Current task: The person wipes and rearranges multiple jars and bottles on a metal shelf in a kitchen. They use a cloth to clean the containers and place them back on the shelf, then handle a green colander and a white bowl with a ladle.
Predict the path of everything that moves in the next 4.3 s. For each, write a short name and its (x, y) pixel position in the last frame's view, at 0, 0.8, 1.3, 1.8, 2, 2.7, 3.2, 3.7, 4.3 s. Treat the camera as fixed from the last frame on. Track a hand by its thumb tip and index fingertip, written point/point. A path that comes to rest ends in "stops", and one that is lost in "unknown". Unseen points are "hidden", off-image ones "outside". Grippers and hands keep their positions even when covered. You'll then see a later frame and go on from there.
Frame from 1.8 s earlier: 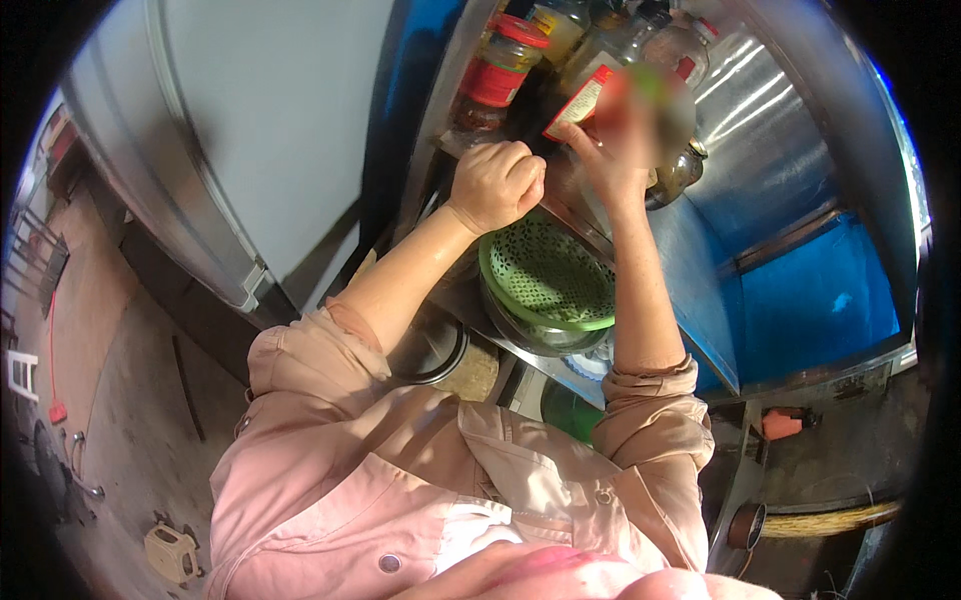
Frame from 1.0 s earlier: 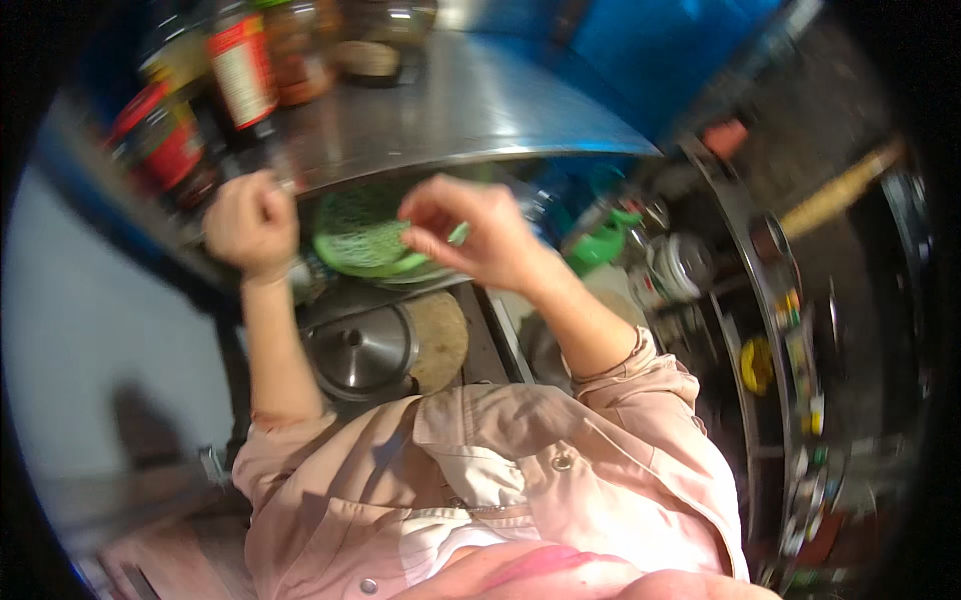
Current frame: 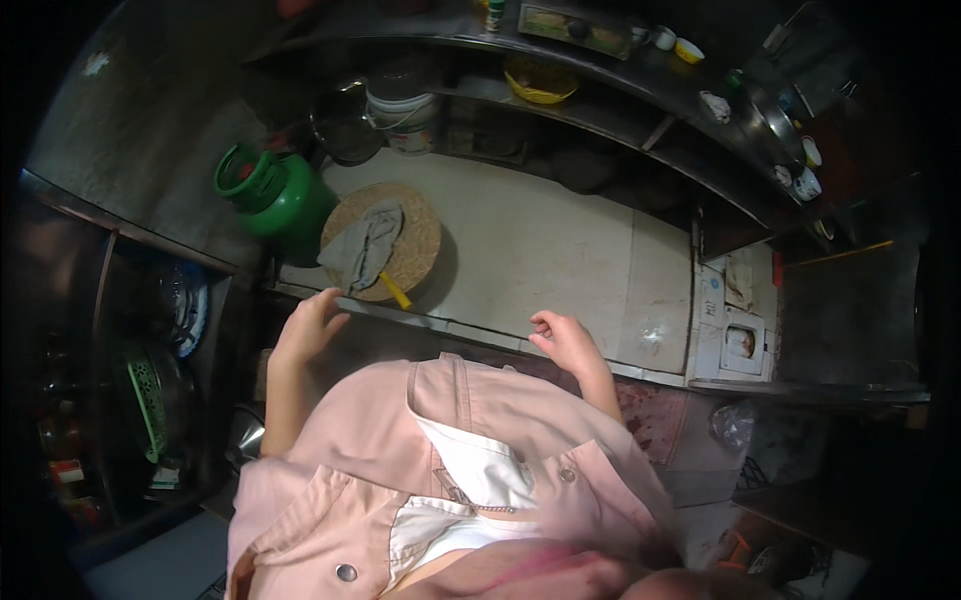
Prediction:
orange-lidded jar of yellow liquid: (467, 9) (467, 9) (467, 9) (481, 19) (486, 20) (753, 174) (776, 173) (796, 149) (769, 135)
small green-capped spice bottle: (494, 13) (494, 13) (501, 2) (593, 25) (634, 42) (770, 132) (727, 77) stops
gray-white cleaning cloth: (715, 106) (715, 106) (715, 106) (715, 106) (715, 106) (715, 106) (715, 106) (715, 106) (763, 93)
left hand: (343, 319)/(339, 295) (531, 70)/(523, 54) outside outside outside (793, 140)/(795, 130) (749, 84)/(743, 75) (735, 79)/(736, 72) (785, 99)/(780, 92)
right hand: (531, 338)/(535, 323) (647, 294)/(652, 287) (638, 149)/(639, 144) (654, 175)/(656, 168) (678, 180)/(680, 175) (790, 158)/(774, 150) (800, 151)/(786, 140) (809, 132)/(798, 122) (795, 124)/(786, 123)

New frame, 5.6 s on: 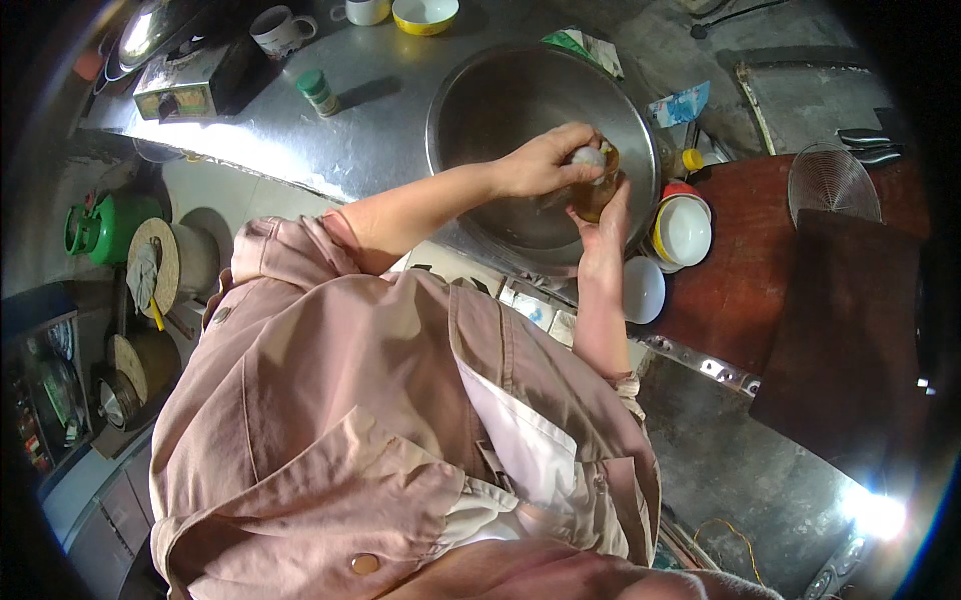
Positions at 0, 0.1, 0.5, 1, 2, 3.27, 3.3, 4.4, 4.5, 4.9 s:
orange-lidded jar of yellow liquid: (595, 183) (599, 183) (605, 179) (519, 139) (526, 146) (518, 136) stops
gray-white cleaning cloth: (587, 157) (599, 156) (528, 164) (516, 185) (548, 124) (556, 196) (558, 193) (539, 198) (552, 196) (554, 150)
left hand: (600, 175)/(596, 154) (606, 159)/(600, 138) (550, 168)/(553, 128) (524, 170)/(525, 108) (522, 173)/(525, 125) (518, 166)/(532, 110) (517, 166)/(530, 110) (519, 123)/(524, 91) (520, 117)/(527, 94) (531, 125)/(535, 107)
right hand: (624, 175)/(602, 171) (627, 176)/(606, 168) (633, 177)/(602, 164) (525, 156)/(535, 133) (525, 120)/(534, 108) (555, 175)/(559, 160) (559, 169)/(563, 154) (540, 166)/(547, 165) (551, 175)/(563, 170) (559, 145)/(567, 124)

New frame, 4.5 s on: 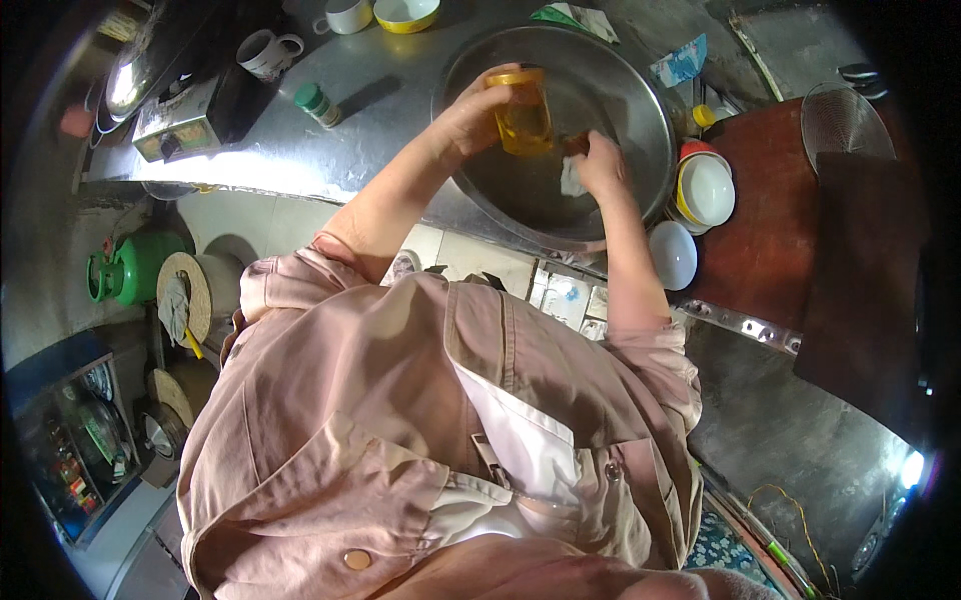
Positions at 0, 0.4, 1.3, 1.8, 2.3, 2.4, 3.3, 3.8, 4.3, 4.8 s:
orange-lidded jar of yellow liquid: (522, 111) (525, 117) (523, 109) (547, 126) (522, 110) (520, 110) (385, 128) stops
gray-white cleaning cloth: (574, 172) (572, 127) (578, 131) (579, 155) (563, 133) (558, 152) (553, 160) (549, 159) (568, 138) (567, 140)
left hand: (531, 100)/(533, 76) (542, 107)/(544, 88) (545, 97)/(546, 82) (563, 122)/(575, 94) (544, 134)/(541, 85) (540, 134)/(537, 86) (399, 143)/(365, 107) (388, 177)/(374, 160) (547, 156)/(533, 126) (533, 185)/(546, 159)
right hand: (570, 153)/(581, 146) (574, 123)/(578, 100) (575, 137)/(584, 105) (583, 119)/(566, 110) (557, 127)/(563, 108) (552, 137)/(559, 116) (569, 140)/(578, 144) (554, 154)/(559, 151) (584, 126)/(584, 120) (576, 170)/(582, 163)

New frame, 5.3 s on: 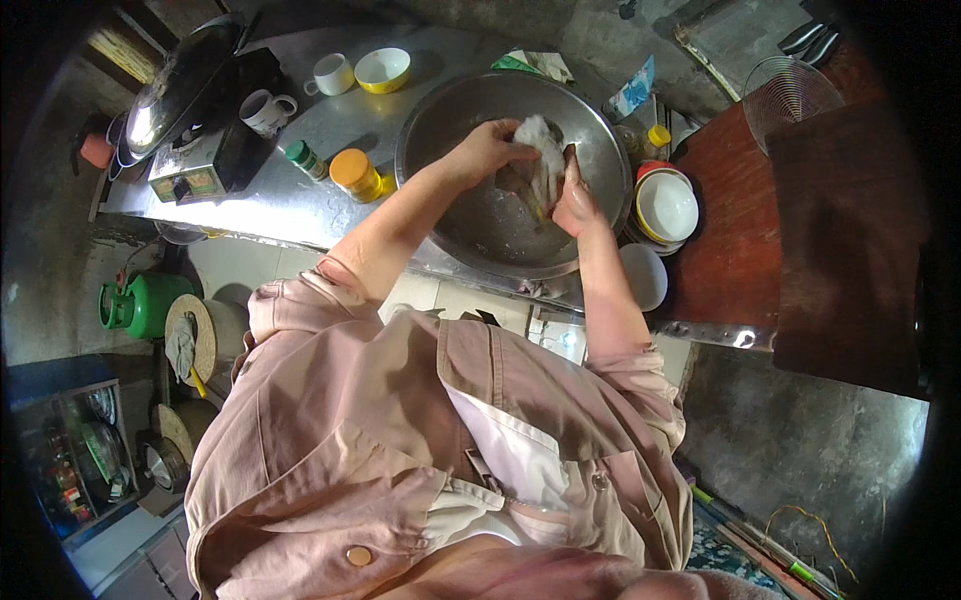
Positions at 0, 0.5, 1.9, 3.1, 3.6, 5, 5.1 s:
gray-white cleaning cloth: (538, 162) (548, 175) (503, 160) (514, 184) (508, 172) (293, 324) (267, 337)
left hand: (532, 159)/(533, 142) (543, 187)/(532, 146) (510, 121)/(514, 130) (536, 136)/(544, 151) (502, 126)/(511, 137) (269, 343)/(282, 313) (245, 354)/(253, 332)
right hand: (573, 144)/(525, 148) (568, 145)/(543, 147) (479, 182)/(489, 170) (481, 204)/(490, 198) (486, 189)/(499, 170) (323, 272)/(326, 260) (326, 264)/(334, 250)

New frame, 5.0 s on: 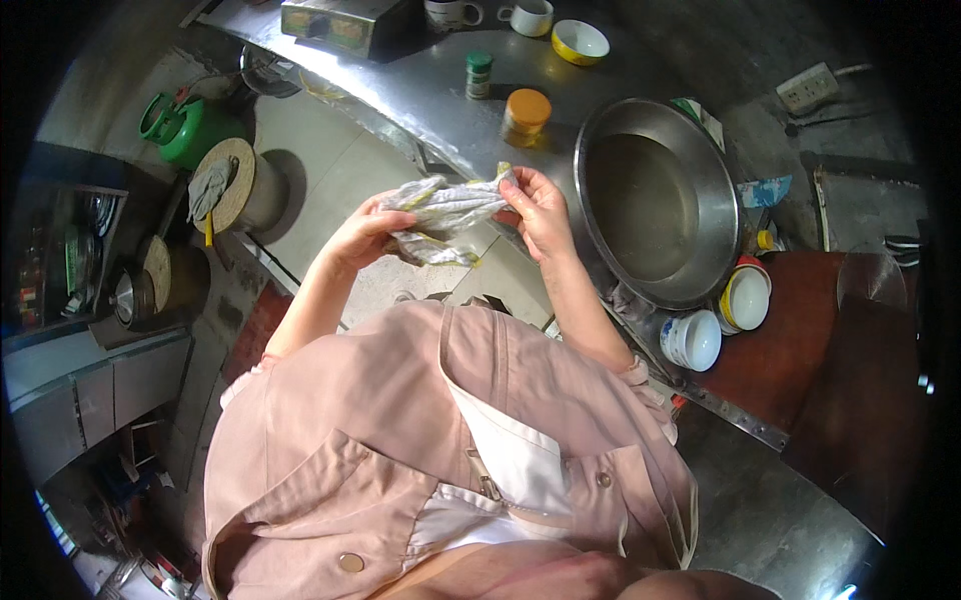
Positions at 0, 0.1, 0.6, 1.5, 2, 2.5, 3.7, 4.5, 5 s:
orange-lidded jar of yellow liquid: (526, 117) (526, 117) (524, 114) (296, 227) (273, 235) (305, 233) (306, 203) (430, 146) (536, 130)
gray-white cleaning cloth: (440, 214) (399, 212) (283, 225) (240, 228) (226, 231) (229, 239) (286, 259) (297, 257) (275, 267)
left hand: (413, 218)/(432, 197) (364, 216)/(379, 198) (257, 227)/(267, 203) (240, 241)/(231, 223) (206, 223)/(207, 219) (255, 274)/(232, 233) (246, 236)/(273, 220) (281, 236)/(293, 225) (249, 256)/(258, 245)
right hand: (501, 183)/(503, 174) (492, 177)/(500, 169) (474, 120)/(514, 103) (251, 264)/(241, 235) (245, 279)/(234, 225) (264, 289)/(251, 236) (267, 255)/(266, 197) (382, 171)/(407, 137) (491, 151)/(527, 146)

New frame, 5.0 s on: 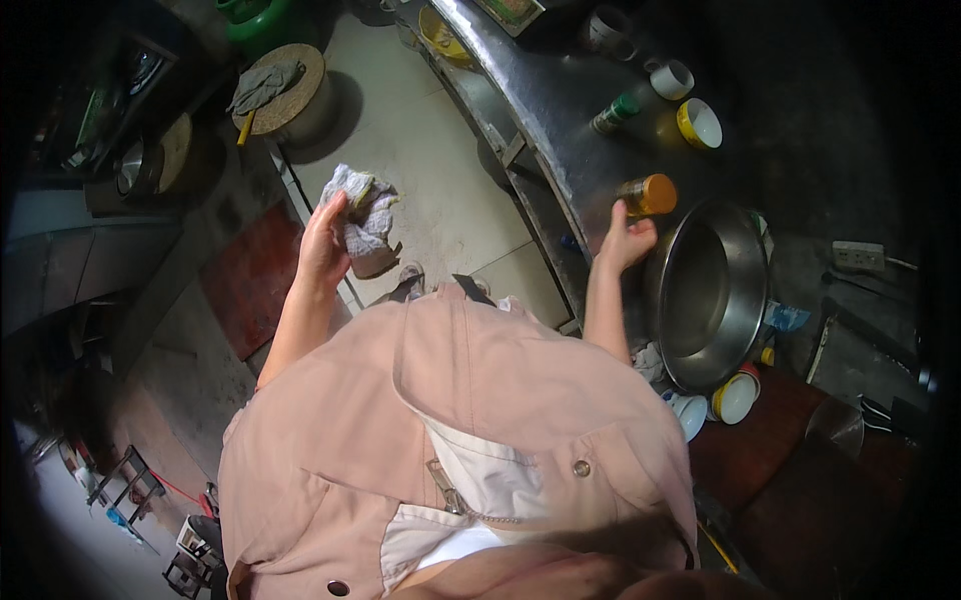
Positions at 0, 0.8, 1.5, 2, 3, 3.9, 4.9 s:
small green-capped spice bottle: (614, 114) (463, 149) (344, 207) (320, 218) (294, 171) (289, 185) (735, 273)
gray-white cleaning cloth: (363, 216) (347, 186) (352, 186) (334, 187) (312, 172) (327, 189) (552, 69)
left hand: (339, 192)/(350, 182) (321, 176)/(349, 157) (338, 154)/(347, 145) (321, 185)/(328, 171) (304, 185)/(337, 165) (337, 202)/(345, 150) (579, 96)/(579, 77)
right hand: (610, 201)/(637, 209) (452, 162)/(456, 143) (366, 224)/(363, 193) (346, 230)/(338, 196) (313, 175)/(343, 145) (328, 159)/(340, 143) (726, 287)/(750, 275)

